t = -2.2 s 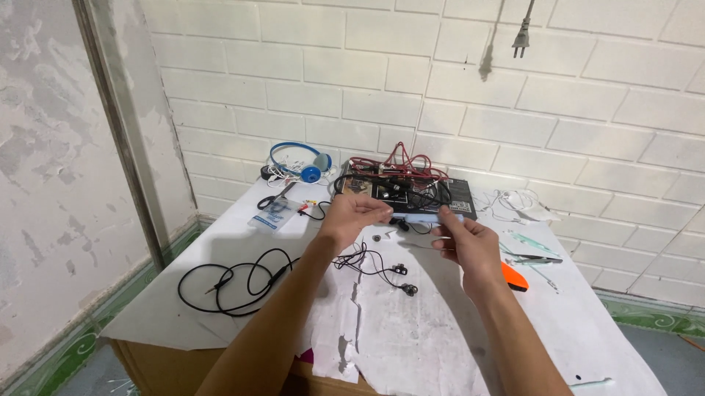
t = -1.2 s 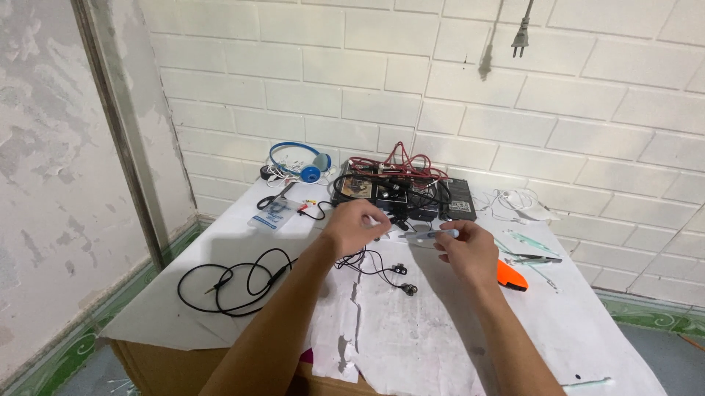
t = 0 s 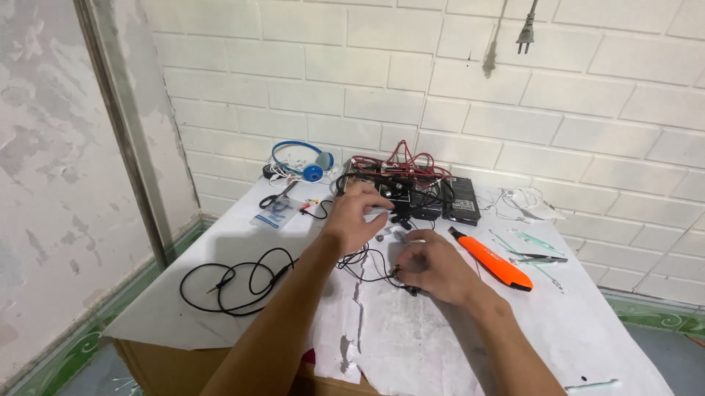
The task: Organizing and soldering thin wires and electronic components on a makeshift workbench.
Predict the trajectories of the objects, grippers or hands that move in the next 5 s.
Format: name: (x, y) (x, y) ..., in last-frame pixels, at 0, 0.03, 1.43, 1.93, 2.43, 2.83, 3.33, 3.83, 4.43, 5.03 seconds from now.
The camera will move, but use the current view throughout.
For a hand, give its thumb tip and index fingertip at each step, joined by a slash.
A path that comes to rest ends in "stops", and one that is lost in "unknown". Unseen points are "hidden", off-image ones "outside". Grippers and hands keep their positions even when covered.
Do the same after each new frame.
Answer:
black wired earbuds: (372, 265) (372, 265) (365, 245) (371, 247) (369, 255) (365, 250) stops
cotton swab: (595, 385) (595, 385) (595, 385) (595, 385) (482, 272) (416, 206) (417, 223) (415, 214) stops
left hand: (385, 216)/(391, 208) (386, 216)/(392, 208) (377, 193)/(381, 193) (397, 209)/(402, 205) (401, 214)/(406, 217) (390, 204)/(390, 198) (397, 205)/(398, 201) (397, 207)/(399, 188) (395, 204)/(397, 195) (398, 207)/(398, 194)
right hand: (395, 275)/(395, 262) (393, 275)/(394, 262) (449, 237)/(451, 226) (615, 357)/(592, 345) (497, 223)/(498, 223) (423, 221)/(425, 213) (430, 225)/(427, 221) (425, 227)/(421, 223) stops

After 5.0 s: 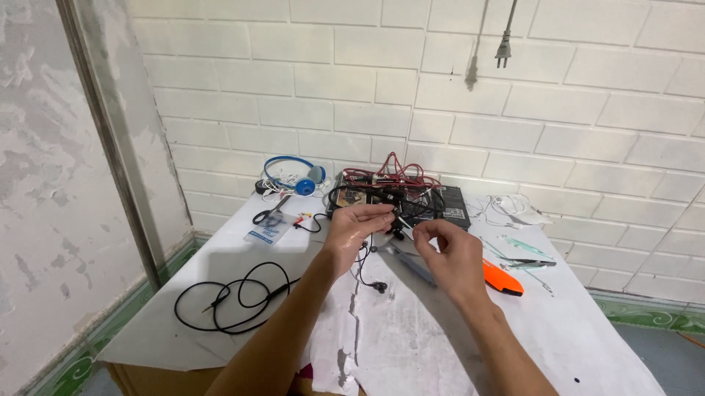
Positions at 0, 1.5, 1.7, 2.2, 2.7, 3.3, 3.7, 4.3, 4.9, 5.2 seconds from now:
cotton swab: (407, 223) (419, 223) (421, 222) (427, 226) (428, 223) (416, 228) (424, 225) (406, 230) stops
left hand: (391, 219)/(391, 206) (400, 229)/(399, 214) (399, 229)/(400, 217) (404, 242)/(403, 226) (406, 245)/(406, 229) (400, 231)/(399, 213) (398, 224)/(398, 212) stops
right hand: (418, 236)/(414, 232) (421, 229)/(422, 223) (423, 225)/(423, 221) (423, 225)/(426, 224) (422, 225)/(423, 227) (415, 225)/(418, 227) (420, 227)/(422, 225) (413, 235)/(413, 234) (413, 247)/(413, 238) (411, 241)/(408, 239)

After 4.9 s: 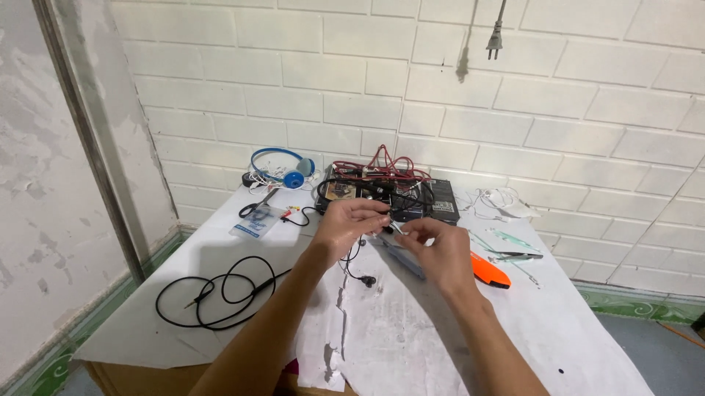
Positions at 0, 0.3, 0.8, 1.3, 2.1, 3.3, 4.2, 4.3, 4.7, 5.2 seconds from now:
cotton swab: (399, 229) (395, 226) (392, 233) (393, 233) (391, 232) (399, 235) (412, 212) (422, 213) (425, 209) (416, 214)
left hand: (387, 219)/(388, 204) (384, 215)/(387, 206) (386, 217)/(387, 208) (387, 221)/(391, 213) (386, 220)/(387, 213) (386, 220)/(388, 210) (367, 200)/(375, 190) (373, 201)/(379, 192) (390, 215)/(392, 204) (395, 220)/(395, 209)
right hand: (403, 239)/(402, 230) (400, 233)/(397, 230) (398, 239)/(396, 238) (398, 242)/(398, 242) (397, 237)/(396, 238) (400, 245)/(411, 223) (413, 218)/(416, 210) (424, 213)/(423, 207) (425, 212)/(424, 206) (416, 214)/(415, 223)

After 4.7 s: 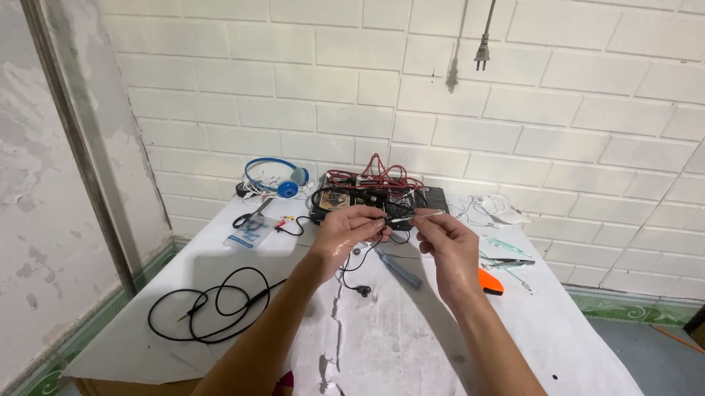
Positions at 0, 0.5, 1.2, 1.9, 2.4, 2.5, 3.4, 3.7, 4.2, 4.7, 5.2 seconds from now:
black wired earbuds: (352, 266) (354, 267) (368, 269) (365, 270) (363, 270) (361, 271) (346, 279) (359, 285) (377, 260) (359, 259) (361, 259)
cotton swab: (416, 217) (408, 222) (411, 221) (413, 221) (414, 218) (415, 219) (437, 218) (443, 217) (426, 216) (403, 220) (394, 229)
left hand: (383, 223)/(384, 212) (387, 228)/(387, 217) (395, 231)/(396, 223) (393, 229)/(395, 220) (392, 228)/(394, 218) (390, 228)/(393, 218) (367, 268)/(375, 256) (360, 298)/(356, 291) (392, 268)/(394, 260) (380, 250)/(385, 226) (382, 249)/(378, 232)
right hand: (417, 220)/(416, 214) (408, 222)/(407, 231) (417, 216)/(407, 210) (414, 217)/(413, 226) (410, 221)/(409, 223) (411, 220)/(411, 229) (415, 223)/(419, 233) (438, 215)/(430, 229) (414, 224)/(428, 215) (400, 226)/(401, 225) (398, 229)/(399, 222)

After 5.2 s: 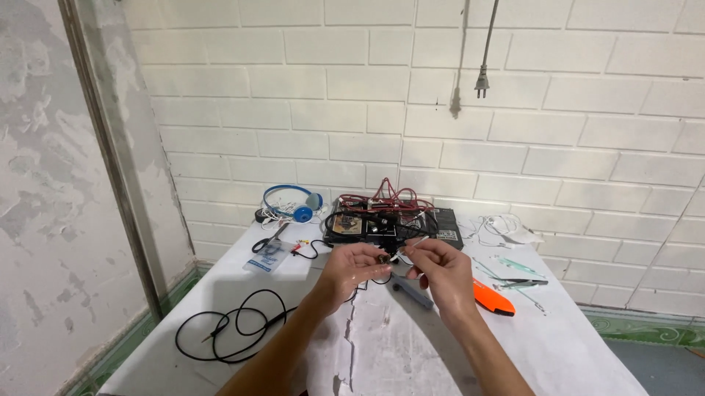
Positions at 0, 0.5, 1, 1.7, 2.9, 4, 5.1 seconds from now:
black wired earbuds: (372, 282) (371, 282) (373, 282) (376, 263) (372, 265) (375, 263) (357, 277)
cotton swab: (403, 252) (401, 255) (395, 257) (403, 258) (389, 268) (393, 266) (405, 257)
left hand: (392, 272)/(388, 255) (391, 274)/(389, 259) (387, 275)/(389, 259) (382, 263)/(384, 236) (381, 269)/(388, 251) (385, 266)/(388, 251) (369, 257)/(369, 240)
right hand: (407, 252)/(408, 245) (402, 254)/(400, 255) (395, 253)/(391, 261) (397, 277)/(400, 256) (397, 275)/(390, 279) (395, 272)/(393, 276) (414, 259)/(411, 259)

